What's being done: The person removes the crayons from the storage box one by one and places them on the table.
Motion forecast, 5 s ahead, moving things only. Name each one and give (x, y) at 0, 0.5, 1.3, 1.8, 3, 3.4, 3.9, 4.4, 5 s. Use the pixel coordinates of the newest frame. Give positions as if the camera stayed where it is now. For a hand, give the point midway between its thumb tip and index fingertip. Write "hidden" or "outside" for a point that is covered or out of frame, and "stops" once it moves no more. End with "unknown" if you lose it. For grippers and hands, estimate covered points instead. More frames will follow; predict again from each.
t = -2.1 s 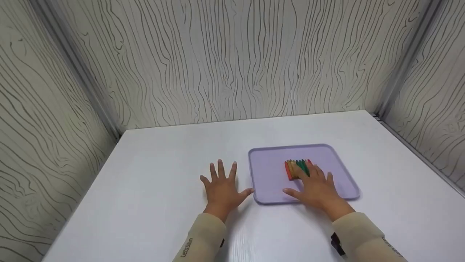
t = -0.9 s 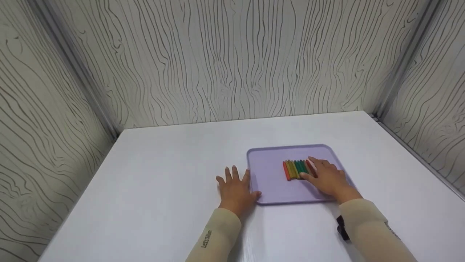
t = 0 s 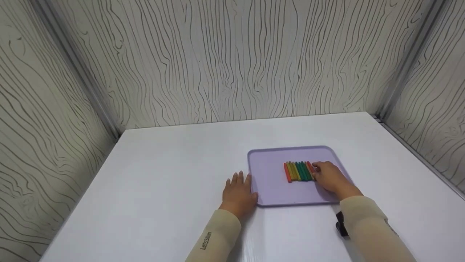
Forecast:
purple tray: (301, 175) (297, 180) (277, 194) (266, 202) (251, 212) stops
red crayon: (311, 170) (308, 174) (292, 188) (284, 195) (305, 195) (309, 203) (308, 206) stops
left hand: (258, 190) (253, 194) (232, 210) (222, 219) (201, 230) stops
right hand: (318, 175) (315, 180) (299, 196) (292, 203) (313, 202) (316, 210) (317, 213) (317, 214) (317, 202)

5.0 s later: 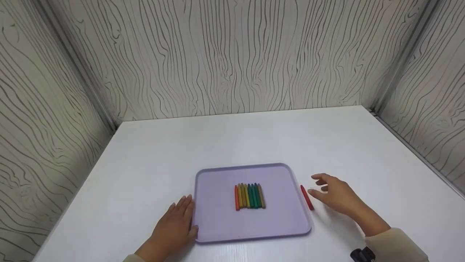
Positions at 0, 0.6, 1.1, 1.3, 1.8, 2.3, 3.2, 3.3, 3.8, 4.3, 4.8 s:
brown crayon: (262, 196) (262, 196) (262, 196) (262, 196) (262, 196) (262, 196) (262, 196) (262, 196) (262, 193) (262, 201) (269, 213)
right hand: (315, 191) (307, 180) (289, 181) (282, 183) (271, 189) (267, 196) (268, 199) (268, 199) (268, 200) (275, 194) (272, 206)

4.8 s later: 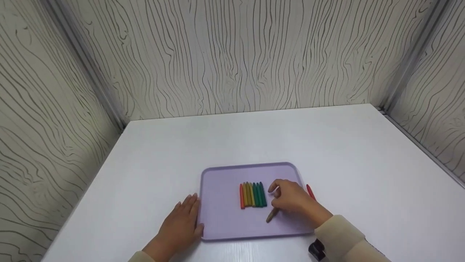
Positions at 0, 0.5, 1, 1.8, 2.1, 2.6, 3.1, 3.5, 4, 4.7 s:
brown crayon: (274, 212) (275, 212) (276, 197) (303, 182) (313, 182) (319, 193) (319, 196) stops
right hand: (278, 205) (285, 215) (285, 206) (311, 193) (321, 194) (328, 205) (326, 207) (326, 204) (329, 188) (310, 175)

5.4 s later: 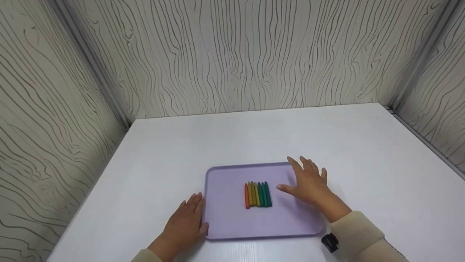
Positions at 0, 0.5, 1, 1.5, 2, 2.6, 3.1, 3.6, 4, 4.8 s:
dark green crayon: (269, 194) (269, 194) (269, 194) (269, 193) (270, 195) (276, 189) (290, 181) (315, 181) (330, 188) (335, 196)
right hand: (289, 178) (278, 186) (277, 194) (274, 196) (275, 199) (278, 192) (294, 184) (318, 185) (333, 190) (337, 199)

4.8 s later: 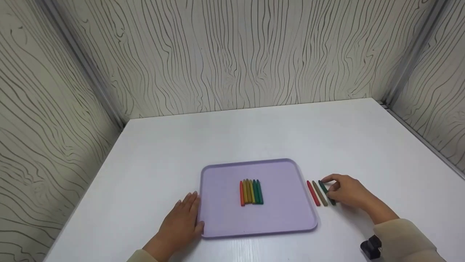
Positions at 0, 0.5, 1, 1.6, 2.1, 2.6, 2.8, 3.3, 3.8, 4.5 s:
right hand: (332, 195) (331, 190) (332, 180) (319, 174) (298, 174) (280, 178) (276, 180) (268, 186) (266, 191) (265, 195)

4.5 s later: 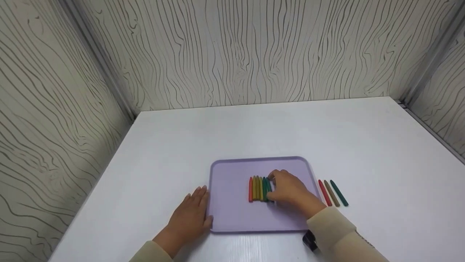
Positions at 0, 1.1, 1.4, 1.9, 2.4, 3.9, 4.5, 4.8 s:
green crayon: (270, 188) (281, 178) (295, 174) (322, 172) (342, 179) (351, 197) stops
right hand: (274, 193) (286, 185) (300, 180) (325, 179) (344, 185) (356, 189) (350, 177) (342, 174)

